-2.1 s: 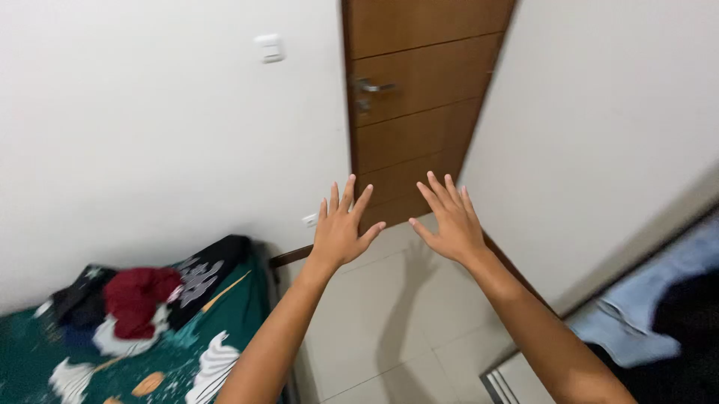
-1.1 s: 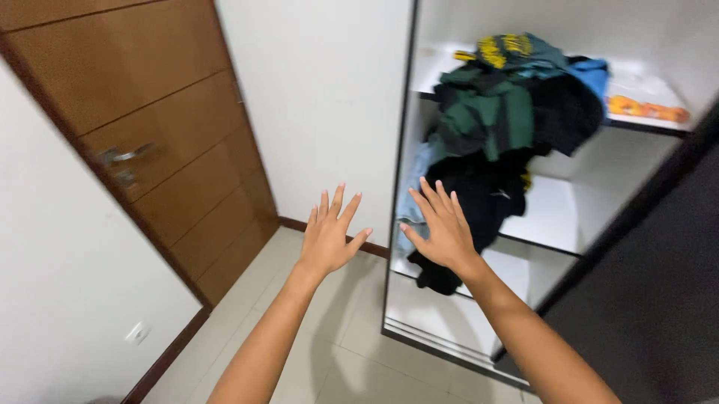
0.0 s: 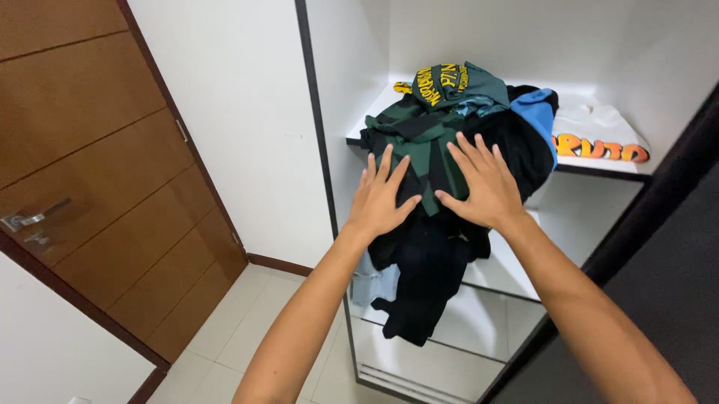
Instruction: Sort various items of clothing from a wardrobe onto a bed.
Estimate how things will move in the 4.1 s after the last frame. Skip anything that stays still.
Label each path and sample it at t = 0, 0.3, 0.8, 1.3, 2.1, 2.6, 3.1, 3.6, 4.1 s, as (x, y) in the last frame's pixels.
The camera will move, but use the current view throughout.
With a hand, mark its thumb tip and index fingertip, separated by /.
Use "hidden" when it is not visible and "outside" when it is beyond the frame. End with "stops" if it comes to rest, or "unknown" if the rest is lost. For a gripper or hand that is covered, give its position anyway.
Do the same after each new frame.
gray-teal shirt with yellow lettering: (455, 88) (455, 88) (455, 88) (455, 88) (455, 88) (436, 95) stops
left hand: (417, 201)/(407, 157) (434, 177)/(420, 125) (403, 166)/(409, 144) (399, 177)/(392, 146) (424, 129)/(416, 102) (433, 125)/(438, 94) (429, 110)/(437, 94) (419, 112)/(430, 90) (435, 124)/(422, 86)
right hand: (440, 196)/(451, 144) (436, 190)/(445, 127) (424, 192)/(442, 120) (420, 189)/(434, 128) (442, 145)/(449, 105) (446, 122)/(449, 95) (447, 124)/(447, 86) (438, 135)/(441, 82) (439, 139)/(436, 94)

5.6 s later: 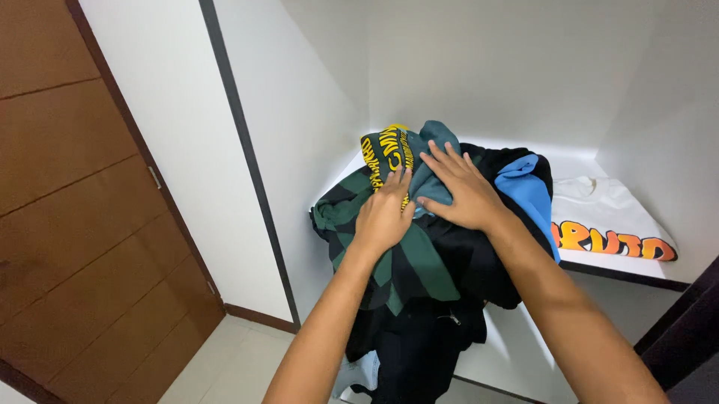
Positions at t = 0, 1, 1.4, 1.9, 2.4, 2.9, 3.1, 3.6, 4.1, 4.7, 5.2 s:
gray-teal shirt with yellow lettering: (407, 163) (420, 168) (424, 182) (429, 187) (421, 183) (411, 178) (397, 184) (324, 207) (212, 290) outside outside
left hand: (412, 205)/(406, 169) (422, 220)/(419, 179) (416, 241)/(423, 200) (425, 234)/(426, 178) (418, 221)/(423, 200) (404, 213)/(415, 190) (382, 218)/(397, 193) (305, 241)/(315, 215) (205, 302)/(207, 273) outside outside
right hand: (420, 205)/(421, 154) (447, 195)/(431, 171) (450, 231)/(436, 193) (445, 231)/(439, 207) (429, 231)/(429, 192) (426, 220)/(422, 185) (409, 224)/(407, 186) (335, 245)/(324, 201) (248, 292)/(218, 256) (62, 400)/outside outside

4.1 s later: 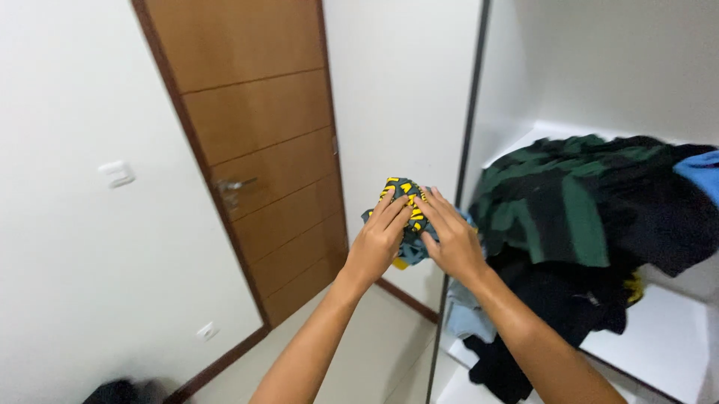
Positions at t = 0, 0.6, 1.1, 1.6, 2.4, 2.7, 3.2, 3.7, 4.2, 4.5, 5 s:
gray-teal shirt with yellow lettering: (412, 219) (289, 270) (208, 307) (173, 318) (135, 336) (121, 351) (90, 381) outside outside outside outside
left hand: (397, 230)/(409, 207) (278, 286)/(267, 250) (194, 326)/(157, 293) (152, 332)/(133, 305) (124, 347)/(99, 328) (109, 364)/(80, 347) (66, 398)/(31, 383) outside outside outside outside
right hand: (426, 235)/(418, 197) (297, 264)/(274, 240) (210, 295)/(181, 276) (183, 294)/(152, 279) (156, 307)/(123, 298) (137, 322)/(106, 315) (95, 351)/(57, 348) (46, 387)/outside (19, 398)/outside (23, 403)/outside outside

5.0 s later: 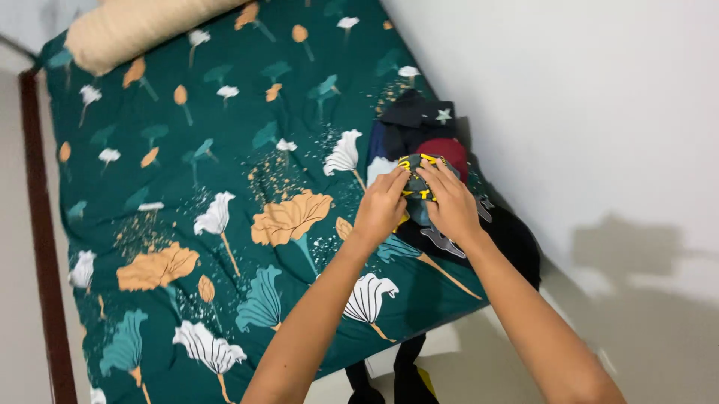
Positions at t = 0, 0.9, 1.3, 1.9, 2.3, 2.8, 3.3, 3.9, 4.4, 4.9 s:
gray-teal shirt with yellow lettering: (420, 185) (403, 164) (403, 164) (403, 164) (403, 164) (403, 164) (403, 164) (403, 164) (403, 164) hidden
left hand: (402, 200)/(407, 172) (375, 189)/(366, 158) (372, 192)/(364, 161) (380, 220)/(377, 186) (375, 256)/(373, 227) (407, 303)/(415, 275) (469, 385)/(486, 355) outside outside outside
right hand: (430, 200)/(419, 170) (414, 180)/(404, 152) (421, 189)/(416, 156) (446, 223)/(454, 184) (447, 268)/(465, 230) (484, 341)/(518, 311) outside outside outside outside

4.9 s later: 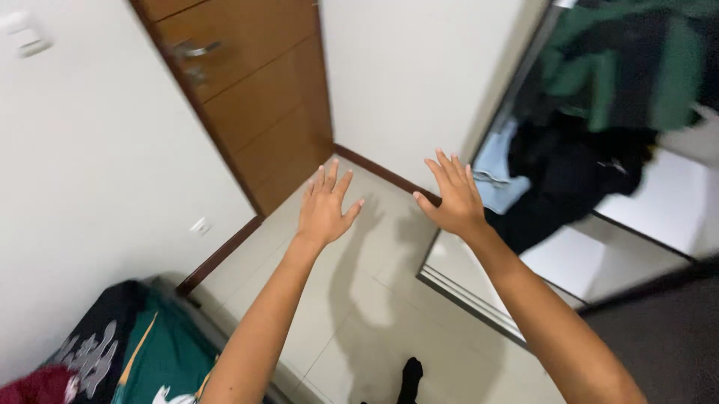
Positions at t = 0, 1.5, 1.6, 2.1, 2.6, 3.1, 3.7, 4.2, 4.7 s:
green and black checked shirt: (624, 62) (624, 62) (624, 62) (624, 62) (609, 56) (582, 68) (590, 81) (582, 79) (566, 83)
left hand: (360, 203)/(349, 171) (631, 102)/(623, 60) (637, 89)/(626, 48) (631, 71)/(618, 51) (585, 73)/(582, 58) (608, 59)/(589, 44) (607, 66)/(595, 43) (578, 67)/(576, 44) (580, 54)/(561, 44)
right hand: (417, 197)/(429, 160) (673, 98)/(717, 50) (667, 84)/(705, 34) (651, 73)/(673, 28) (638, 85)/(673, 28) (653, 71)/(671, 28) (640, 84)/(674, 33) (643, 83)/(667, 35) (641, 84)/(666, 34)

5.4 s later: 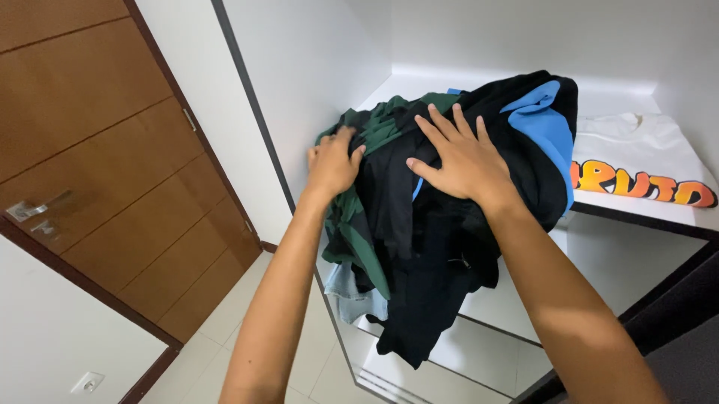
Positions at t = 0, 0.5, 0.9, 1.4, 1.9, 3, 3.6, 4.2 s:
green and black checked shirt: (365, 174) (361, 183) (360, 188) (397, 210) (390, 198) (260, 225) (109, 347) outside
left hand: (362, 149)/(353, 129) (332, 173)/(328, 156) (345, 181)/(346, 158) (398, 181)/(394, 158) (375, 201)/(367, 175) (256, 239)/(248, 210) (140, 325)/(127, 292) outside
right hand: (410, 164)/(420, 117) (412, 163)/(426, 108) (405, 175)/(414, 111) (416, 182)/(398, 148) (418, 168)/(405, 149) (310, 205)/(296, 184) (197, 294)/(156, 264) outside

